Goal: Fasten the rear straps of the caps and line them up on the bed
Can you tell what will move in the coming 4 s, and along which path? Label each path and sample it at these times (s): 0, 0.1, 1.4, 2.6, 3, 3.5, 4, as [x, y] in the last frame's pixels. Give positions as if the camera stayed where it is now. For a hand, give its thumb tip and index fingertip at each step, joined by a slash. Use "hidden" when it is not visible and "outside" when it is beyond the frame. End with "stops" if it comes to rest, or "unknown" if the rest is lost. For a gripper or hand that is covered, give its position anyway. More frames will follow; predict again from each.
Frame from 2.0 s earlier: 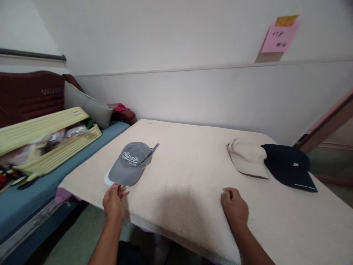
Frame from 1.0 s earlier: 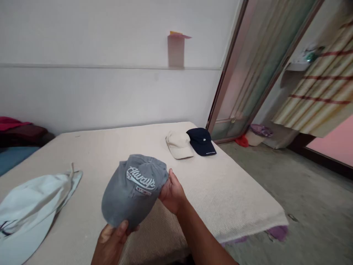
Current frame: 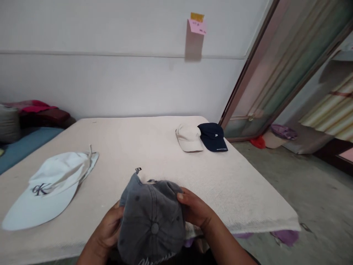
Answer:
gray baseball cap with white lettering: [152, 223] [155, 225] [155, 241] [155, 247] stops
left hand: [132, 208]/[135, 198] [134, 223]/[143, 201] [148, 198]/[151, 202] [150, 201]/[152, 208] [148, 202]/[152, 207] stops
right hand: [177, 197]/[165, 192] [176, 193]/[168, 187] [174, 182]/[170, 181] [151, 199]/[156, 202] [161, 192]/[162, 193] [153, 195]/[155, 201] [159, 191]/[162, 193]

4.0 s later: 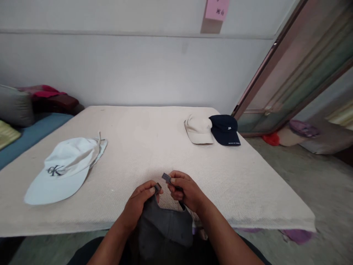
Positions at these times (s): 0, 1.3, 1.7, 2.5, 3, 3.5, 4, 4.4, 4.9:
left hand: [156, 188]/[160, 194] [161, 190]/[161, 198] [162, 194]/[162, 203] [166, 196]/[166, 204] [167, 196]/[167, 199] [168, 200]/[169, 202] [164, 200]/[166, 201] [167, 200]/[167, 202] [169, 199]/[167, 204]
right hand: [170, 181]/[173, 183] [167, 190]/[170, 193] [168, 194]/[170, 196] [166, 195]/[163, 191] [166, 196]/[162, 193] [168, 200]/[167, 196] [170, 195]/[169, 194] [170, 199]/[170, 198] [170, 200]/[171, 198]

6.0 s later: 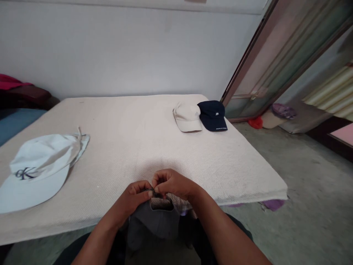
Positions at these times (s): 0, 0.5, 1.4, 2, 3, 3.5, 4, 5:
left hand: [156, 192]/[154, 193] [156, 191]/[154, 194] [157, 192]/[156, 194] [158, 192]/[157, 195] [153, 189]/[152, 192] [150, 190]/[149, 193] [153, 192]/[151, 195] [160, 202]/[159, 204]
right hand: [157, 192]/[155, 188] [160, 191]/[156, 187] [160, 192]/[157, 188] [160, 192]/[157, 187] [157, 189]/[154, 185] [156, 189]/[154, 187] [156, 192]/[157, 191] [162, 202]/[164, 200]

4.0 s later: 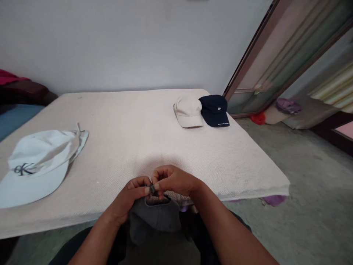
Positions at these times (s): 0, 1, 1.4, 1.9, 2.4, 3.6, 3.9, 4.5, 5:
left hand: [152, 188]/[150, 191] [159, 198]/[159, 200] [160, 198]/[159, 200] [161, 196]/[159, 199] [161, 195]/[159, 198] [156, 185]/[155, 188] [154, 187]/[154, 190] [153, 185]/[151, 188] [152, 185]/[151, 187]
right hand: [155, 188]/[156, 187] [162, 198]/[164, 196] [163, 198]/[164, 195] [164, 197]/[164, 195] [163, 196]/[164, 192] [155, 185]/[157, 182] stops

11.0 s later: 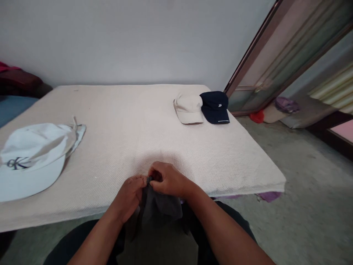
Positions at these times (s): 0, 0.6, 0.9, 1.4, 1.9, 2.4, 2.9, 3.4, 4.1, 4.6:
gray baseball cap with white lettering: [159, 211] [159, 210] [159, 210] [160, 209] [159, 210] [161, 213] [160, 212] [161, 212] [164, 204] [166, 195]
left hand: [149, 182]/[147, 185] [148, 180]/[146, 185] [152, 180]/[151, 183] [151, 180]/[149, 181] [144, 175]/[146, 175] [149, 177]/[152, 177] [147, 179]/[147, 178] [149, 183]/[149, 182] [152, 163]/[149, 165] [153, 144]/[152, 147]
right hand: [155, 183]/[151, 179] [153, 184]/[150, 179] [152, 186]/[150, 181] [153, 187]/[150, 179] [152, 180]/[155, 182] [153, 180]/[155, 179] [149, 186]/[149, 177] [150, 187]/[151, 179] [156, 166]/[157, 155] [159, 148]/[159, 139]

